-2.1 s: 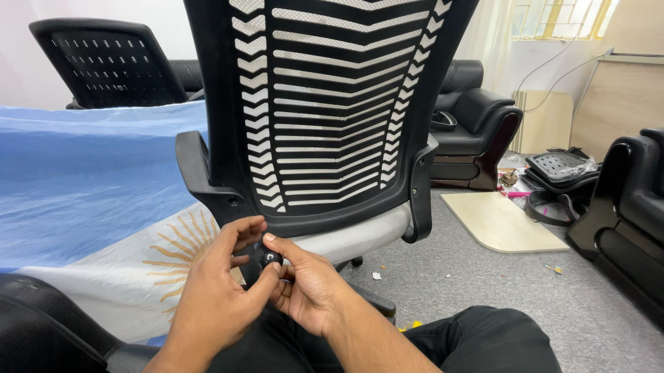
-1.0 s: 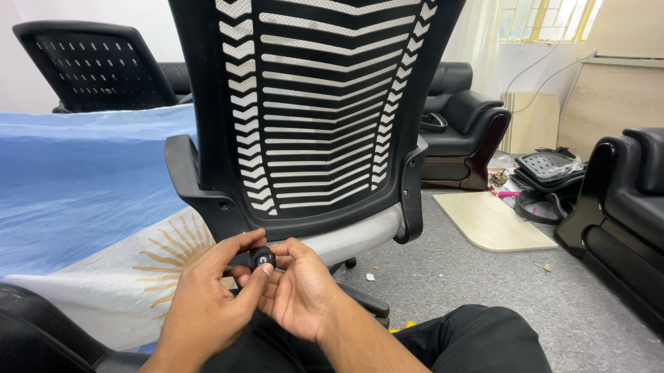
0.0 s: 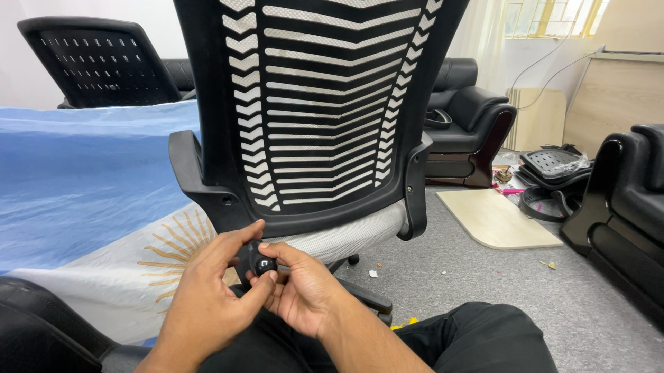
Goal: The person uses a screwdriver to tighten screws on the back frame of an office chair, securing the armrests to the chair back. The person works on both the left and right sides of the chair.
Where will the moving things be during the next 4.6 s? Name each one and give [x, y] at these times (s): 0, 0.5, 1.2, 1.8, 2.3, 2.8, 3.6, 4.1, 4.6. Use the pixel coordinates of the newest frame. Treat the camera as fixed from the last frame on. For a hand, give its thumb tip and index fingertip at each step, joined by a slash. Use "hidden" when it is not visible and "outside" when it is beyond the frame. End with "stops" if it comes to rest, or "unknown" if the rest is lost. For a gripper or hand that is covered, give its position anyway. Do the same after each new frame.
left hand: [270, 275]/[260, 222] [272, 269]/[259, 226] [268, 276]/[263, 227] [279, 276]/[261, 232] [273, 284]/[260, 231] [270, 289]/[257, 229] [275, 287]/[258, 229] [267, 271]/[255, 248] [261, 255]/[248, 245]
right hand: [266, 247]/[262, 256] [278, 244]/[252, 257] [261, 242]/[255, 258] [265, 247]/[257, 259] [270, 248]/[250, 259] [263, 242]/[251, 259] [263, 246]/[250, 256] [269, 251]/[261, 268] [282, 248]/[265, 269]

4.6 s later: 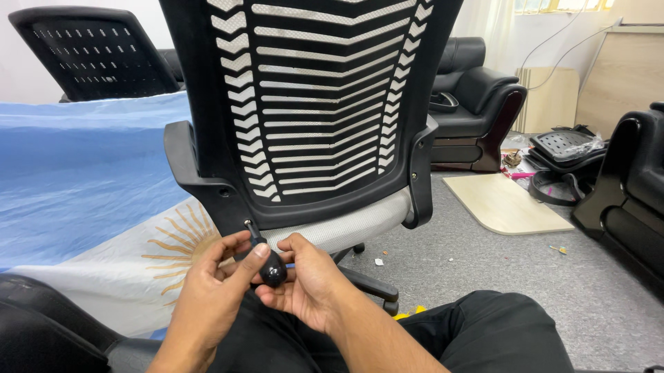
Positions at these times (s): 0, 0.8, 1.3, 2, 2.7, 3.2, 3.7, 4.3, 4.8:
black-handled screwdriver: [266, 257] [250, 254] [260, 249] [263, 253] [265, 254] [266, 254] [267, 256] [267, 251] [274, 252]
left hand: [261, 249]/[249, 239] [264, 275]/[258, 231] [272, 267]/[258, 232] [239, 252]/[237, 245] [248, 241]/[254, 234] [248, 242]/[254, 235] [248, 243]/[255, 236] [248, 239]/[256, 232] [241, 242]/[235, 237]
right hand: [283, 241]/[267, 263] [294, 232]/[282, 240] [281, 236]/[267, 250] [270, 242]/[262, 262] [272, 246]/[264, 262] [273, 245]/[265, 262] [273, 249]/[265, 264] [277, 240]/[268, 258] [285, 246]/[276, 261]

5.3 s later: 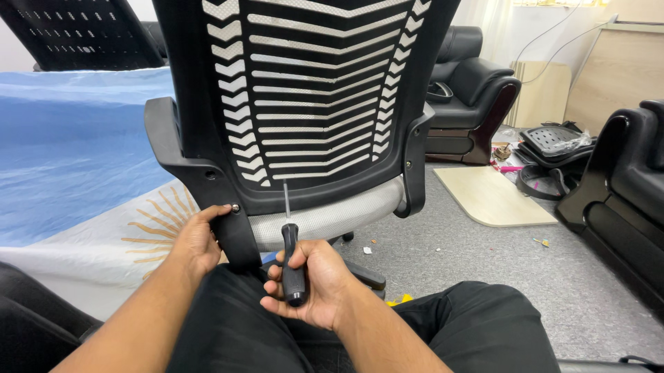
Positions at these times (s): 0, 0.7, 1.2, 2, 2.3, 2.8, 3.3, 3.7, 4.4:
black-handled screwdriver: [292, 249] [319, 246] [303, 238] [293, 223] [292, 223] [293, 220] [307, 229] stops
left hand: [228, 207]/[233, 208] [269, 229]/[257, 215] [266, 249]/[257, 234] [269, 252]/[259, 235] [268, 248]/[258, 233] [250, 234]/[257, 227] [241, 200]/[233, 210] [244, 211]/[249, 217] [259, 232]/[250, 222]
right hand: [291, 262]/[279, 258] [304, 243]/[299, 242] [274, 245]/[277, 247] [269, 234]/[276, 249] [269, 231]/[275, 247] [268, 228]/[272, 247] [281, 229]/[289, 248] [276, 227]/[291, 251] [276, 225]/[287, 250]

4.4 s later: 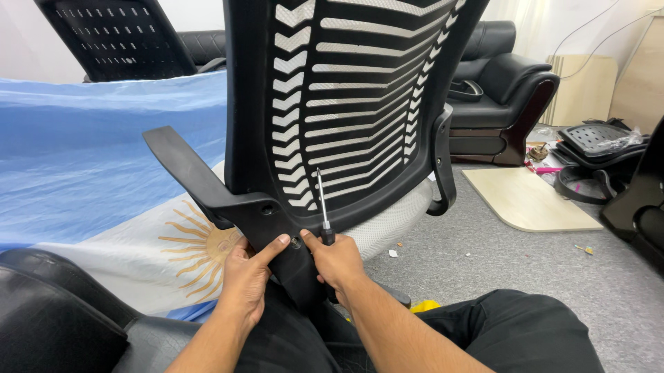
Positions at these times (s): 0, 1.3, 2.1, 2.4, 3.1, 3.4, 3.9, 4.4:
black-handled screwdriver: [328, 235] [320, 233] [295, 247] [297, 246] [295, 242] [298, 235] [287, 230] [298, 237]
left hand: [285, 238]/[276, 227] [282, 239]/[274, 234] [283, 243]/[275, 235] [284, 243]/[276, 238] [281, 242]/[275, 234] [271, 237]/[275, 227] [266, 233]/[274, 226] [274, 228]/[278, 228]
right hand: [302, 231]/[312, 257] [291, 247]/[299, 239] [296, 258]/[296, 244] [296, 254]/[295, 242] [293, 252]/[302, 243] [290, 244]/[307, 240] [284, 242]/[304, 245] [295, 244]/[302, 233]

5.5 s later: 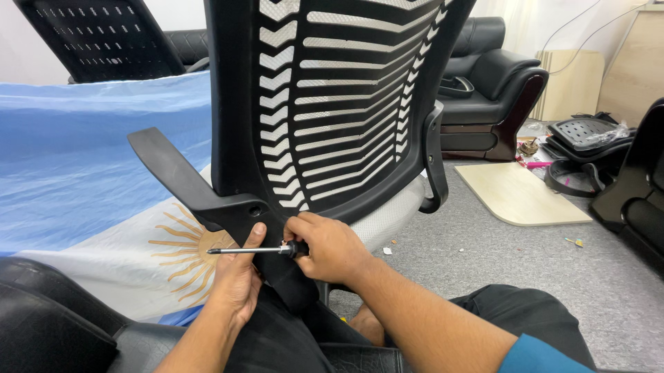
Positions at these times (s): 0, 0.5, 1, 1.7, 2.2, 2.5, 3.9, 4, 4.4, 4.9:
black-handled screwdriver: [287, 250] [288, 250] [289, 250] [272, 234] [329, 229] [343, 253] [339, 259] stops
left hand: [262, 224]/[267, 237] [263, 231]/[267, 232] [264, 236]/[266, 236] [263, 235]/[272, 233] [289, 254]/[272, 235] [288, 246]/[272, 229] [289, 239]/[276, 223] stops
right hand: [300, 253]/[292, 239] [298, 252]/[291, 239] [292, 255]/[292, 243] [273, 239]/[290, 239] [319, 237]/[319, 247] [345, 261]/[336, 272] [352, 261]/[356, 283] [351, 275]/[356, 279] [337, 263]/[349, 275] [344, 263]/[351, 271]

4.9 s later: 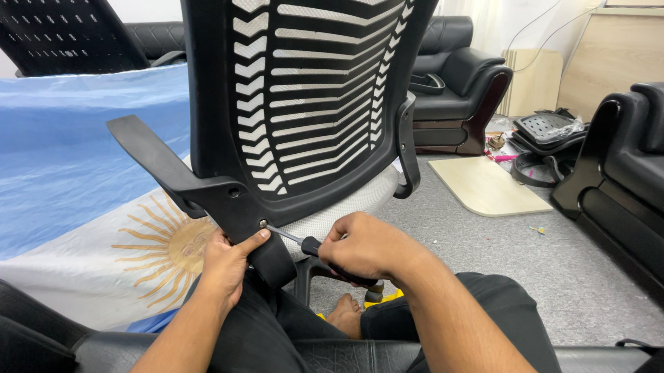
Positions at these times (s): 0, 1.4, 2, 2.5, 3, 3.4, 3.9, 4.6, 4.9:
black-handled screwdriver: [313, 247] [313, 243] [308, 249] [309, 253] [307, 248] [305, 247] [311, 246] [330, 245] [355, 170]
small silver screw: [264, 223] [264, 223] [264, 223] [264, 223] [264, 223] [264, 223] [265, 221] [258, 225] [255, 237]
left hand: [268, 232]/[255, 219] [289, 217]/[292, 224] [285, 218]/[287, 225] [269, 228]/[283, 225] [271, 225]/[278, 223] [274, 220]/[274, 227] [268, 219]/[272, 225] [254, 227]/[262, 229] [251, 241]/[252, 234]
right hand: [322, 252]/[329, 261] [321, 264]/[325, 246] [317, 264]/[322, 263] [318, 248]/[315, 256] [316, 237]/[307, 235] [316, 254]/[317, 256] [324, 246]/[326, 258] [356, 231]/[342, 248] [386, 190]/[352, 198]

